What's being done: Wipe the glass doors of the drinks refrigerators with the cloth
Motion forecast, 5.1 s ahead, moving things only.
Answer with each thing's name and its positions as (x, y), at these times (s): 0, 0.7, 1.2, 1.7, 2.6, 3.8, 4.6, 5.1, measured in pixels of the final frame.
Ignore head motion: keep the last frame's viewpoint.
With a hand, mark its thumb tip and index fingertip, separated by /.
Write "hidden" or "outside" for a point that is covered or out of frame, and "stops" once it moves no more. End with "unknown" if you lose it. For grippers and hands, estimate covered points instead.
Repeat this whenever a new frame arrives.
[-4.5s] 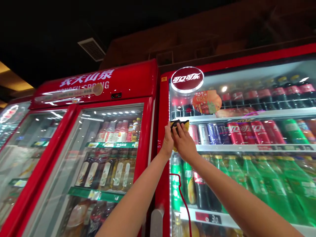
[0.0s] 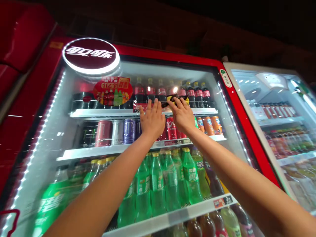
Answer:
yellow and black cloth: (178, 102) (200, 94) (208, 96) (215, 95) (222, 99) (234, 119) (206, 111) (199, 111)
left hand: (163, 114)/(161, 102) (179, 116)/(173, 104) (197, 115)/(191, 103) (206, 115)/(200, 103) (214, 119)/(208, 108) (211, 134)/(206, 120) (198, 132)/(191, 118) (186, 129)/(180, 116)
right hand: (175, 111)/(169, 101) (194, 103)/(189, 95) (204, 105)/(198, 96) (213, 103)/(206, 95) (221, 108)/(213, 99) (228, 128)/(223, 116) (205, 119)/(198, 111) (197, 121)/(190, 110)

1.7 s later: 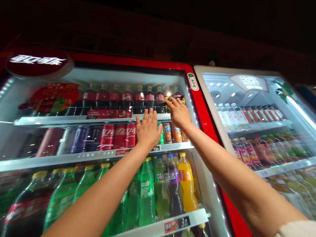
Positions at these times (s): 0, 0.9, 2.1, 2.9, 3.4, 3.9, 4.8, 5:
yellow and black cloth: (175, 101) (184, 106) (195, 129) (161, 120) (152, 121) (136, 122) (107, 134) (102, 125)
left hand: (161, 124)/(157, 112) (170, 129)/(166, 116) (165, 146)/(160, 130) (148, 144)/(143, 128) (134, 141)/(129, 126) (117, 145)/(114, 129) (83, 154)/(81, 135) (77, 153)/(76, 134)
right hand: (173, 111)/(167, 102) (183, 116)/(176, 106) (188, 138)/(184, 125) (159, 129)/(153, 120) (149, 131)/(143, 120) (133, 134)/(128, 121) (100, 146)/(97, 131) (96, 137)/(94, 124)

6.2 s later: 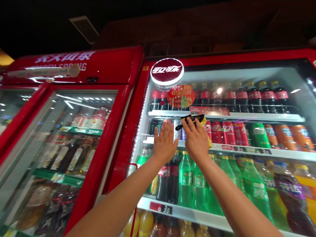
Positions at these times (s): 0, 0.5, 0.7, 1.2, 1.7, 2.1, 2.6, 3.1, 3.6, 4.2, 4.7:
yellow and black cloth: (196, 124) (190, 126) (181, 116) (170, 118) (164, 117) (157, 121) (152, 121) (145, 128) (152, 134) (164, 143) (176, 137)
left hand: (177, 138)/(173, 123) (170, 138)/(166, 124) unknown
right hand: (189, 130)/(183, 119) (185, 134)/(177, 123) (178, 126)/(172, 116) (166, 127)/(163, 116) (160, 127)/(156, 116) (151, 128)/(150, 119) (148, 130)/(146, 121) (144, 138)/(140, 129) (146, 144)/(143, 137) (162, 158)/(156, 143) (175, 152)/(170, 139)

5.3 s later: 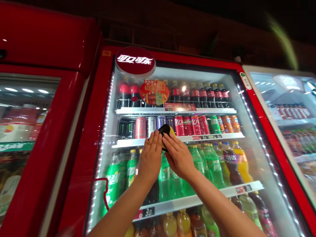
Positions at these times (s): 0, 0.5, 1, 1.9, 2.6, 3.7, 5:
yellow and black cloth: (166, 134) (180, 127) (193, 123) (216, 121) (224, 118) (245, 115) (264, 139)
left hand: (158, 150)/(164, 135) (171, 142)/(175, 130) (185, 139)/(188, 127) (210, 137)/(213, 126) (217, 133)/(220, 123) (237, 129)/(240, 118) (259, 153)/(258, 139)
right hand: (169, 151)/(162, 137) (182, 143)/(176, 131) (195, 138)/(189, 128) (221, 137)/(213, 126) (228, 132)/(220, 123) (246, 128)/(240, 118) (266, 149)/(258, 136)

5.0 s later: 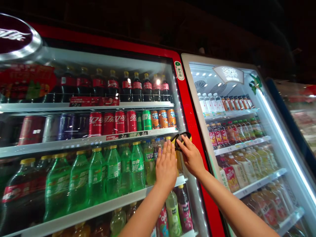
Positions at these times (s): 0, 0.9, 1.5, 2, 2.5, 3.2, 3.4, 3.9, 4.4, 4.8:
yellow and black cloth: (183, 140) (185, 152) (177, 141) (168, 148) (156, 152) (135, 145) (126, 161) (112, 157) (91, 165) (80, 159)
left hand: (172, 157)/(174, 142) (165, 172)/(164, 155) (155, 173)/(152, 156) (142, 180)/(140, 161) (127, 182)/(123, 163) (106, 181)/(94, 163) (98, 184)/(84, 166) (83, 189)/(65, 170) (62, 199)/(44, 179) (31, 211)/outside
right hand: (185, 151)/(176, 139) (186, 162)/(175, 153) (175, 152)/(168, 143) (167, 157)/(160, 148) (154, 164)/(146, 155) (132, 157)/(126, 143) (121, 172)/(116, 159) (112, 171)/(96, 163) (89, 179)/(70, 171) (72, 173)/(59, 159)

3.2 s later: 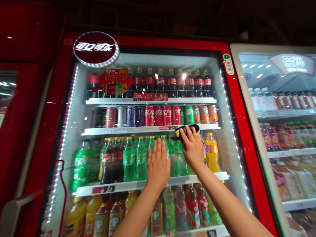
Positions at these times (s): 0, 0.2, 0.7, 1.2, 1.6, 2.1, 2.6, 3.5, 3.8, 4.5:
yellow and black cloth: (188, 132) (181, 145) (171, 140) (157, 144) (151, 138) (144, 139) (132, 142) (109, 152) (88, 156) (89, 150)
left hand: (168, 158)/(165, 142) (163, 158)/(159, 143) (153, 160)/(148, 144) (142, 164)/(135, 148) (126, 167)/(116, 152) (116, 170)/(105, 155) (103, 173)/(92, 158) (78, 184)/(67, 166) (66, 189)/(53, 172) (46, 198)/(32, 180)
right hand: (184, 142)/(181, 130) (177, 153)/(174, 142) (171, 151)/(160, 143) (155, 154)/(144, 146) (145, 147)/(138, 136) (141, 149)/(132, 138) (128, 153)/(121, 142) (104, 163)/(94, 154) (82, 168)/(71, 158) (81, 162)/(69, 153)

